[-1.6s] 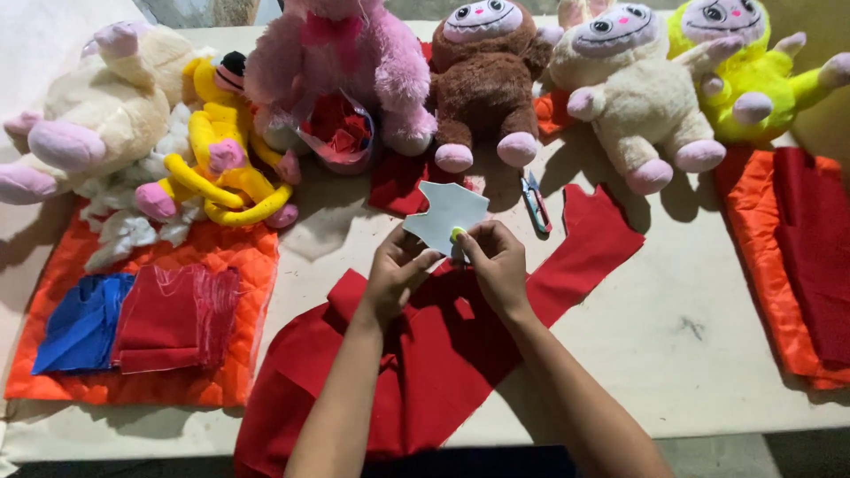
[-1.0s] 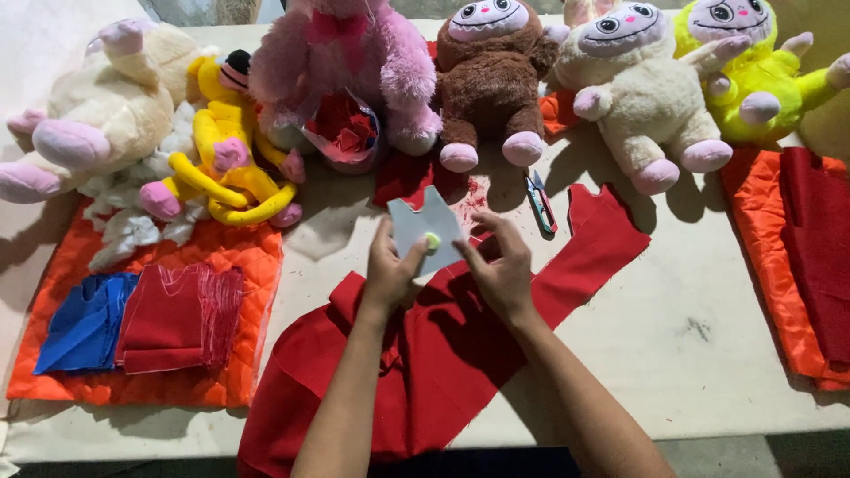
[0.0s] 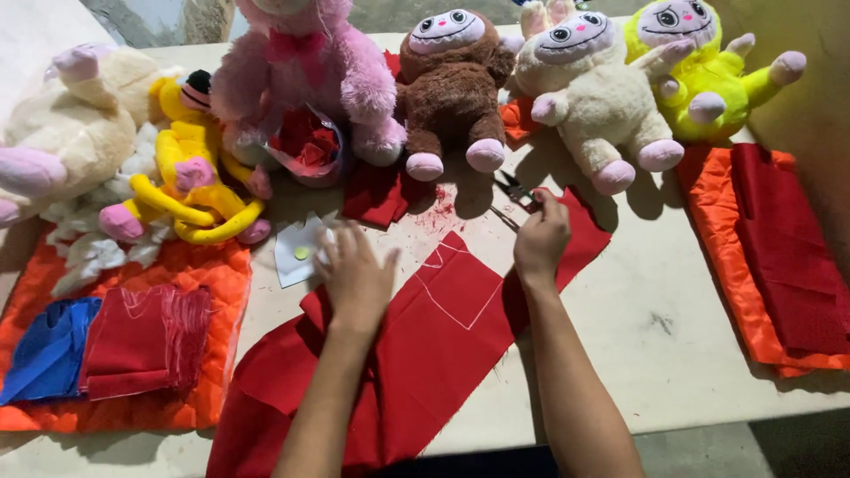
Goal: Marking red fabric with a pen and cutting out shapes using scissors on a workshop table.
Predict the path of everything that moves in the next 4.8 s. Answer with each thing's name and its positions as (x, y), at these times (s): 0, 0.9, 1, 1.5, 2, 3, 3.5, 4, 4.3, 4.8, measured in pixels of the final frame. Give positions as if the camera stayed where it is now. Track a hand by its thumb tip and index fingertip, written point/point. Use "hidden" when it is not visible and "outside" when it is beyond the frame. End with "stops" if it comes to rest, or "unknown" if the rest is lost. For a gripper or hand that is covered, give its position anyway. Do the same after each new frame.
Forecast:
small thread-snip scissors: (519, 195) (527, 197) (515, 199) (495, 225) (494, 242) stops
left hand: (402, 256)/(352, 223) (456, 255)/(446, 254) (454, 260)/(458, 252) (455, 258)/(457, 238) (459, 261)/(455, 227) (456, 259)/(456, 224) (458, 262)/(458, 226) stops
right hand: (541, 214)/(536, 192) (528, 209)/(530, 199) (519, 214)/(522, 208) (482, 224)/(481, 220) (486, 239)/(489, 245) (481, 240)/(486, 252) stops

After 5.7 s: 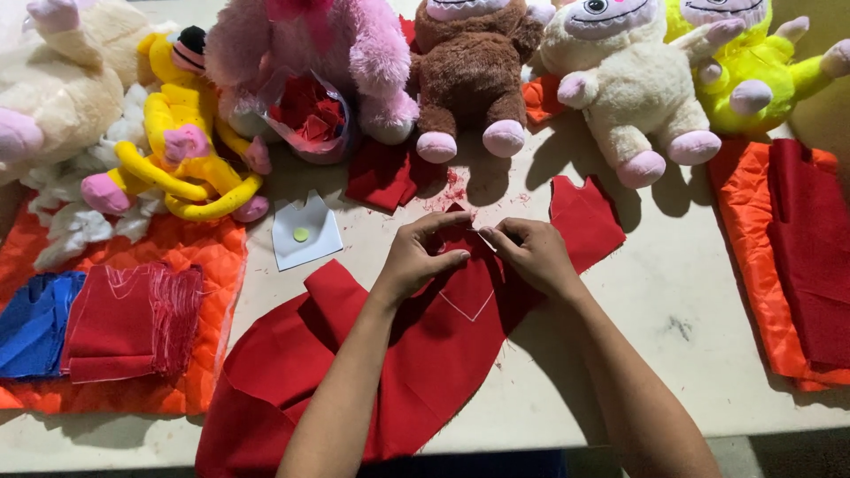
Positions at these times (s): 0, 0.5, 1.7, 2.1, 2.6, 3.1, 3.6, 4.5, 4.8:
left hand: (473, 258)/(472, 212) (473, 260)/(472, 215) (475, 266)/(473, 211) (474, 265)/(470, 208) (476, 267)/(471, 205) (478, 269)/(470, 203) stops

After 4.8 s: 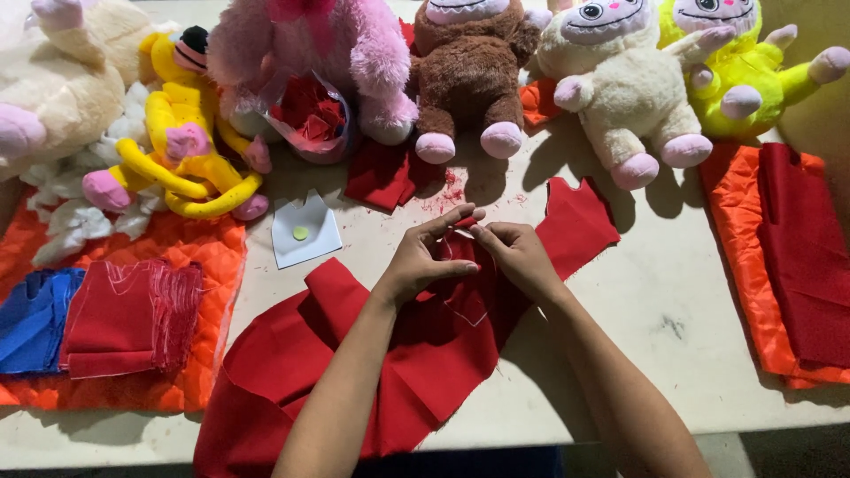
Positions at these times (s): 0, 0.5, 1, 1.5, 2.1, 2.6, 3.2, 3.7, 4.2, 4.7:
small thread-snip scissors: (478, 235) (504, 221) (507, 221) (481, 214) (336, 91) (499, 190) (494, 226) stops
left hand: (479, 271)/(471, 203) (449, 221)/(451, 198) (439, 217)/(435, 191) (457, 236)/(448, 201) (456, 251)/(449, 242) (466, 243)/(458, 230) (432, 206)/(426, 214) (409, 197)/(421, 226) (459, 273)/(458, 293) (446, 287)/(441, 290)
right hand: (478, 229)/(482, 256) (488, 223)/(487, 220) (488, 221)/(490, 218) (468, 220)/(467, 222) (315, 113)/(315, 116) (469, 189)/(478, 215) (473, 252)/(475, 249) (474, 245)/(469, 241) stops

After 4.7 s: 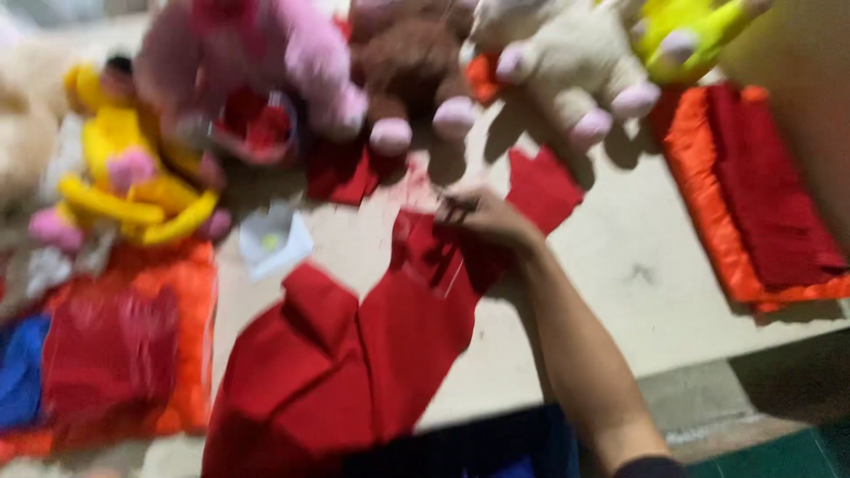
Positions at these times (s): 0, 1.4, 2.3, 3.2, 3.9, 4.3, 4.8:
small thread-snip scissors: (456, 204) (460, 204) (463, 202) (430, 203) (423, 207) (424, 208) (435, 204)
left hand: (419, 271)/(415, 275) (418, 222)/(389, 208) (382, 204)/(385, 206) (409, 219)/(399, 208) (404, 214)/(398, 209) (410, 215)/(404, 209) (413, 219)/(407, 215)
right hand: (441, 221)/(438, 219) (447, 227)/(447, 227) (454, 216)/(448, 201) (430, 198)/(433, 216) (427, 203)/(434, 220) (430, 204)/(436, 221) (431, 201)/(440, 223)

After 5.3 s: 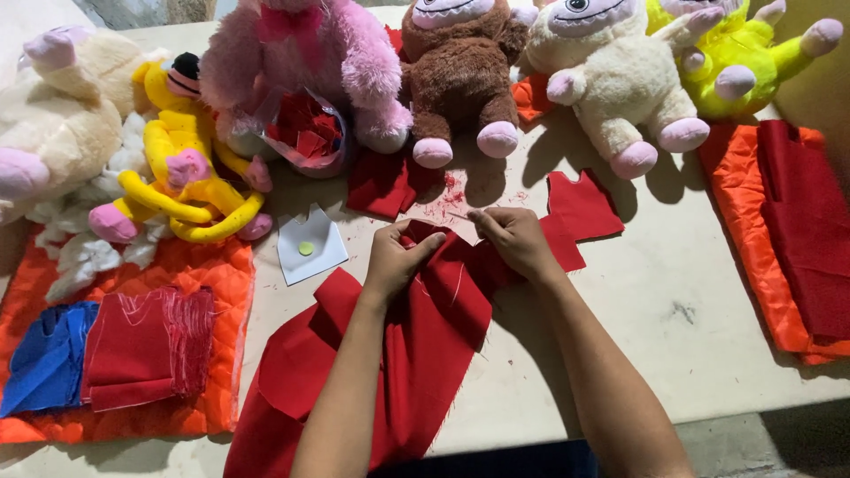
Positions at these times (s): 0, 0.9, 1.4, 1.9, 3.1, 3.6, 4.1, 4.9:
small thread-snip scissors: (478, 219) (529, 212) (548, 207) (511, 211) (442, 227) (440, 225) (441, 225) (479, 207)
left hand: (450, 237)/(443, 236) (415, 218)/(411, 218) (400, 209)/(406, 224) (429, 236)/(426, 233) (425, 220)/(419, 220) (425, 217)/(421, 219) (424, 216)/(420, 219) (438, 225)/(420, 228)
right hand: (472, 212)/(479, 238) (515, 230)/(513, 218) (535, 233)/(531, 219) (489, 215)/(502, 203) (447, 242)/(454, 224) (445, 235)/(454, 225) (445, 233)/(455, 227) (473, 210)/(489, 208)

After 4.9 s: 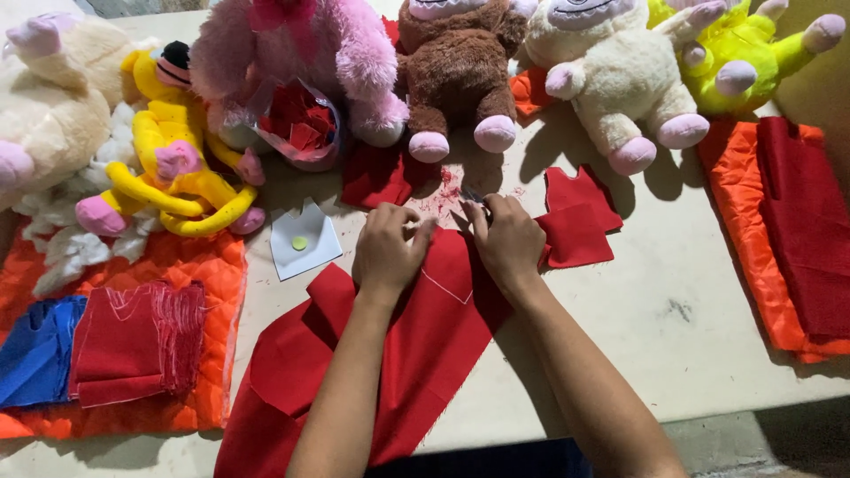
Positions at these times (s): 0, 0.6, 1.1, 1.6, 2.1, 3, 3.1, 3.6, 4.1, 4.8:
small thread-snip scissors: (475, 203) (517, 193) (512, 228) (554, 281) (558, 307) (529, 238) (531, 233) (547, 229) (522, 258) (492, 248)
large red fabric with chalk outline: (401, 329) (400, 331) (400, 336) (395, 352) (362, 303) (363, 300) (364, 300) (364, 295) (355, 285) (357, 276)
left hand: (433, 221)/(416, 224) (421, 219)/(419, 221) (430, 249)/(420, 217) (360, 337)/(313, 323) (338, 243)/(333, 218) (452, 286)/(430, 248) (460, 292)/(438, 248) (492, 298)/(474, 226) (496, 308)/(481, 239) (477, 288)/(465, 215)
right hand: (469, 205)/(485, 204) (513, 205)/(525, 195) (512, 234)/(512, 223) (569, 290)/(566, 291) (566, 324)/(562, 317) (521, 256)/(517, 245) (523, 246)/(518, 239) (548, 242)/(534, 226) (516, 247)/(527, 260) (484, 241)/(501, 243)

